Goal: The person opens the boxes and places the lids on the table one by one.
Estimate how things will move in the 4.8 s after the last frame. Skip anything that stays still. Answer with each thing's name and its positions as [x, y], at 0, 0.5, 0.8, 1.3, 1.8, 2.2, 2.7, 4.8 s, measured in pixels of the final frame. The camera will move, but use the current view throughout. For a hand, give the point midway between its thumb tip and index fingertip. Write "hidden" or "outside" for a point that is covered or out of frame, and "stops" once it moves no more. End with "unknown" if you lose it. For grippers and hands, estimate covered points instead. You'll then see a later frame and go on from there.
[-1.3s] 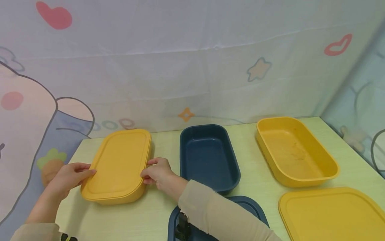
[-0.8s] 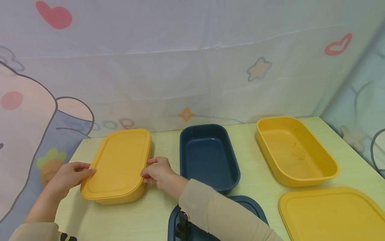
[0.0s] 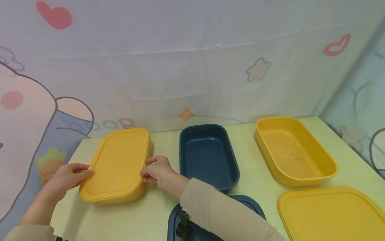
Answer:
yellow plastic lid: [117, 164] [115, 166] [113, 167] [114, 167] [115, 166] [114, 170] [112, 178] [109, 205]
left hand: [97, 167] [95, 170] [93, 172] [95, 174] [96, 175] [93, 172] [85, 170] unknown
right hand: [144, 165] [144, 166] [143, 166] [142, 165] [143, 163] [144, 161] [144, 162] [146, 177]

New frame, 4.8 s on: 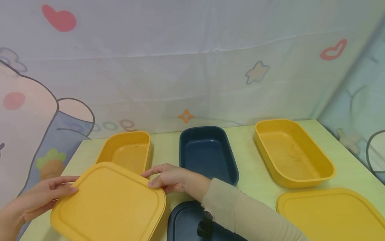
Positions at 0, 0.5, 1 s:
yellow plastic lid: [109, 206] [107, 207] [101, 204]

